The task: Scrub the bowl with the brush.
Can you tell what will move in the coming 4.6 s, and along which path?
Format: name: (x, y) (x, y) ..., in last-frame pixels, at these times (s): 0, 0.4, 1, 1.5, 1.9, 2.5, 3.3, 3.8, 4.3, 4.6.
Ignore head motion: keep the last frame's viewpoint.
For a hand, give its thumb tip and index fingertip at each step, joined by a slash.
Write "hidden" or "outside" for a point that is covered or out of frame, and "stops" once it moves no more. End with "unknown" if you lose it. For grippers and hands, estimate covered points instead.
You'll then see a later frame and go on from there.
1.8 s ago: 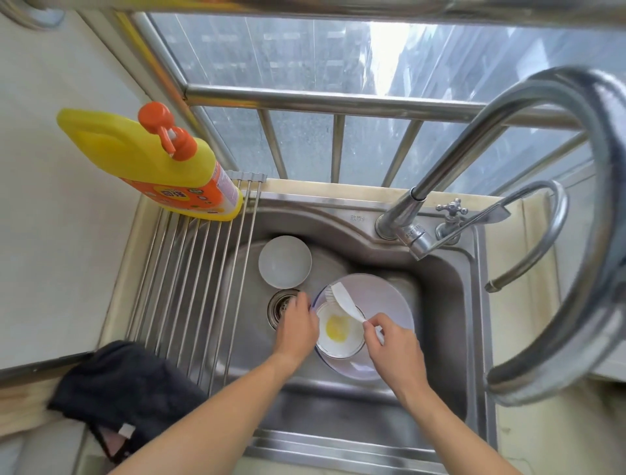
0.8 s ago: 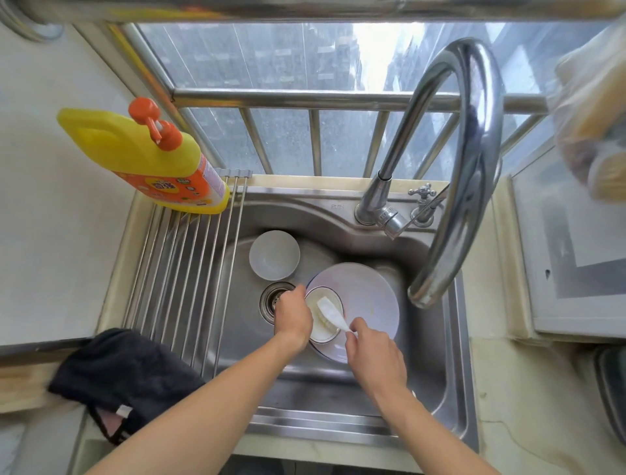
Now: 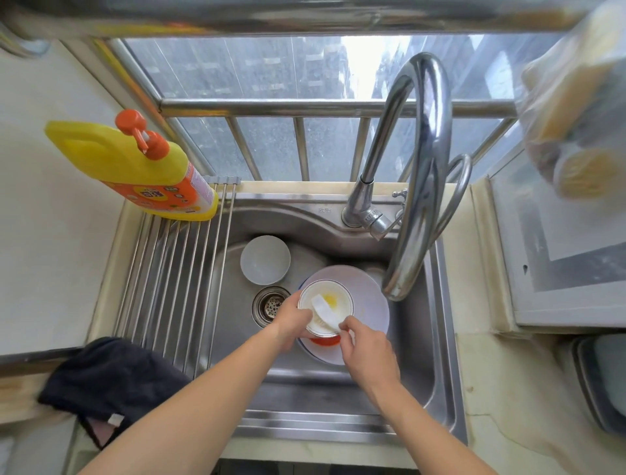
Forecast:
white dish brush: (334, 322) (335, 321) (341, 328) (342, 318) (337, 334) (343, 319) (355, 319) (354, 317) (349, 315) (350, 331)
left hand: (305, 321)/(319, 296) (307, 326)/(321, 298) (299, 329)/(317, 294) (301, 334)/(320, 300) (297, 322)/(320, 293) (299, 318)/(315, 286) (302, 320)/(325, 287) (304, 317)/(324, 286) (304, 326)/(326, 298) (298, 323)/(322, 294)
right hand: (343, 330)/(341, 325) (344, 327)/(341, 326) (355, 332)/(350, 331) (357, 328)/(353, 321) (350, 334)/(345, 334) (355, 336)/(344, 315) (375, 327)/(373, 326) (373, 329)/(370, 326) (370, 336)/(366, 330) (376, 334)/(371, 337)

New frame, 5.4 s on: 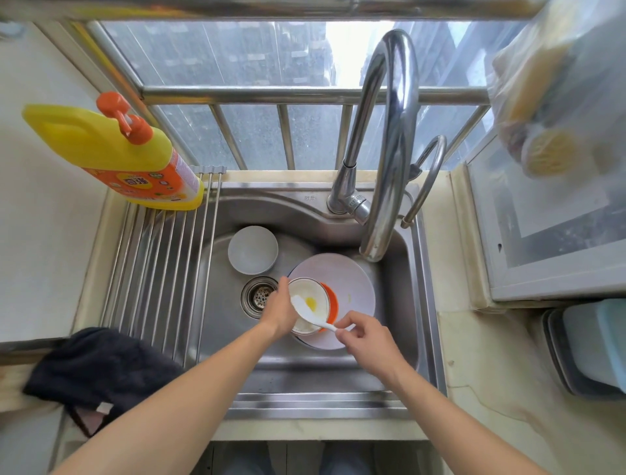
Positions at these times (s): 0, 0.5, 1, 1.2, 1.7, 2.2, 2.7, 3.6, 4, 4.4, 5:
white dish brush: (325, 324) (327, 323) (337, 301) (346, 292) (333, 279) (341, 288) (321, 320) (324, 319) (335, 312) (328, 304) (321, 308)
small white bowl with dark rim line: (307, 306) (305, 300) (305, 310) (302, 310) (321, 309) (296, 296) (300, 300) (303, 300) (301, 305) (310, 299) (310, 303)
left hand: (286, 309)/(291, 294) (283, 288)/(307, 270) (276, 307)/(302, 293) (280, 319)/(293, 300) (308, 320)/(316, 299) (275, 305)/(290, 279) (275, 306)/(303, 279) (276, 305)/(309, 278) (277, 311)/(311, 286) (285, 314)/(310, 283) (285, 315)/(303, 287)
right hand: (340, 330)/(337, 332) (346, 332)/(344, 329) (374, 332)/(361, 317) (365, 300)/(365, 299) (337, 317)/(338, 322) (362, 301)/(363, 310) (341, 320)/(345, 336) (344, 320)/(345, 338) (349, 323)/(357, 330) (350, 306)/(344, 322) (342, 309)/(351, 328)

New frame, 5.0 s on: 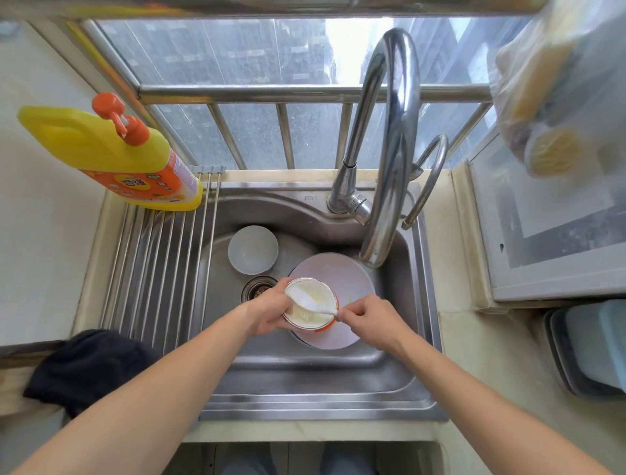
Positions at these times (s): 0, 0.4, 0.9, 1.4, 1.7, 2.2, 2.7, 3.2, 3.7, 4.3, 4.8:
white dish brush: (321, 309) (336, 305) (323, 296) (339, 276) (337, 290) (332, 291) (339, 294) (322, 287) (335, 277) (331, 275) (314, 287)
small white bowl with dark rim line: (310, 304) (303, 310) (315, 297) (311, 306) (319, 311) (316, 314) (311, 304) (294, 283) (299, 280) (297, 279) (283, 273)
left hand: (285, 316)/(304, 287) (281, 320)/(298, 297) (295, 314)/(306, 288) (290, 314)/(301, 294) (304, 323)/(304, 295) (311, 348)/(312, 310) (302, 317)/(305, 311) (278, 282)/(284, 293) (282, 280)/(294, 278) (284, 282)/(294, 275) (270, 276)/(275, 271)
right hand: (342, 310)/(352, 329) (348, 311)/(348, 323) (340, 304)/(340, 326) (350, 289)/(350, 306) (342, 314)/(345, 318) (340, 320)/(338, 324) (347, 317)/(348, 324) (342, 302)/(338, 310) (351, 290)/(348, 311) (345, 287)/(344, 308) (333, 299)/(326, 302)

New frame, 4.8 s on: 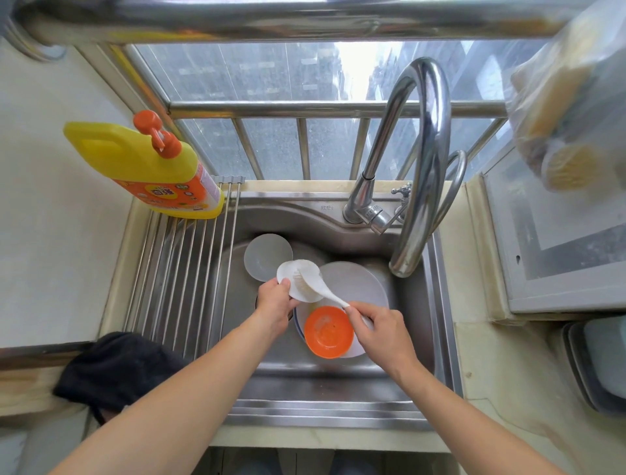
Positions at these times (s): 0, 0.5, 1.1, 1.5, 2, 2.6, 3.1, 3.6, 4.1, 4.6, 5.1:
white dish brush: (331, 295) (331, 285) (340, 283) (323, 288) (326, 290) (325, 282) (332, 288) (344, 302) (348, 318) (352, 308) (350, 317)
small white bowl with dark rim line: (298, 280) (307, 286) (303, 289) (296, 291) (275, 264) (278, 258) (273, 262) stops
small orange bowl: (329, 332) (329, 332) (329, 332) (329, 332) (329, 332) (329, 332) (329, 332) (321, 318) (326, 310) (334, 310) (328, 312)
left hand: (286, 283)/(291, 278) (293, 287)/(299, 280) (287, 289)/(296, 283) (286, 288)/(297, 283) (257, 259)/(265, 259) (271, 264)/(277, 259) (287, 300)/(294, 290) (298, 321)/(303, 320) (309, 317)/(309, 311) (321, 312)/(324, 288) (313, 319)/(322, 290)
right hand: (350, 307)/(343, 309) (347, 296)/(343, 310) (356, 294)/(357, 313) (341, 300)/(337, 311) (339, 297)/(334, 306) (342, 292)/(339, 303) (347, 298)/(343, 308) (357, 312)/(351, 318) (362, 327)/(360, 333) (364, 316)/(365, 321) (367, 319)/(371, 336)

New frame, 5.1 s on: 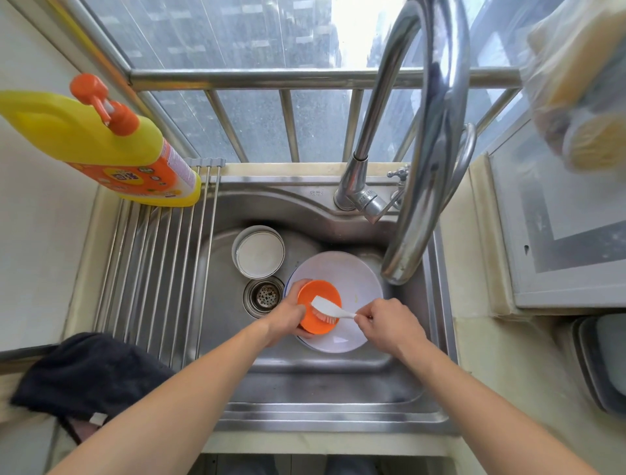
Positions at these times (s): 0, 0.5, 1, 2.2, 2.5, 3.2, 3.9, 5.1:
white dish brush: (342, 312) (331, 322) (324, 324) (328, 324) (341, 308) (328, 321) (324, 332) (339, 317)
left hand: (303, 314)/(313, 283) (299, 315)/(313, 285) (294, 307)/(311, 276) (299, 307)/(309, 275) (310, 314)/(310, 276) (302, 315)/(298, 295) (297, 320)/(296, 324) (307, 306)/(316, 279)
right hand: (360, 314)/(364, 332) (352, 324)/(358, 338) (346, 331)/(336, 341) (352, 332)/(339, 329) (360, 321)/(356, 316) (348, 329)/(343, 328) (348, 339)/(342, 340) (358, 327)/(358, 328)

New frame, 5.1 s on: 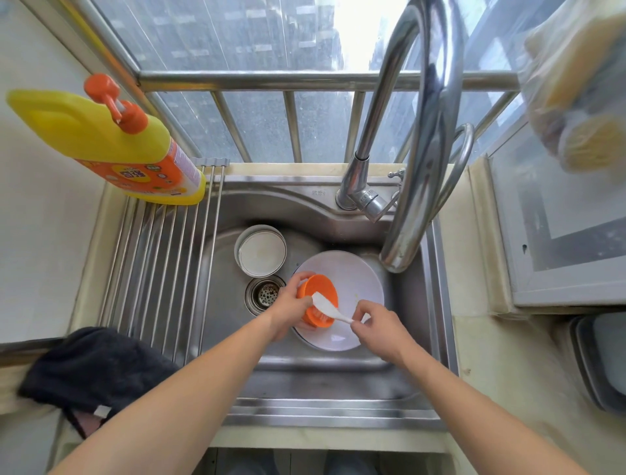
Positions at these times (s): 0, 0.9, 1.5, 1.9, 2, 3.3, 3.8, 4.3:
white dish brush: (339, 314) (334, 320) (330, 328) (327, 324) (326, 326) (341, 317) (350, 293) (340, 294)
small orange bowl: (318, 301) (314, 305) (314, 307) (316, 303) (314, 302) (315, 315) (323, 302) (311, 293)
left hand: (308, 304)/(318, 278) (310, 313)/(311, 281) (302, 316)/(307, 285) (300, 307)/(309, 281) (295, 309)/(306, 282) (290, 302)/(284, 291) (307, 323)/(315, 319) (300, 298)/(306, 301)
right hand: (358, 325)/(359, 326) (356, 322)/(355, 326) (351, 330)/(350, 333) (345, 329)/(342, 332) (347, 332)/(346, 332) (356, 320)/(360, 323) (369, 303)/(362, 303) (361, 306)/(355, 305)

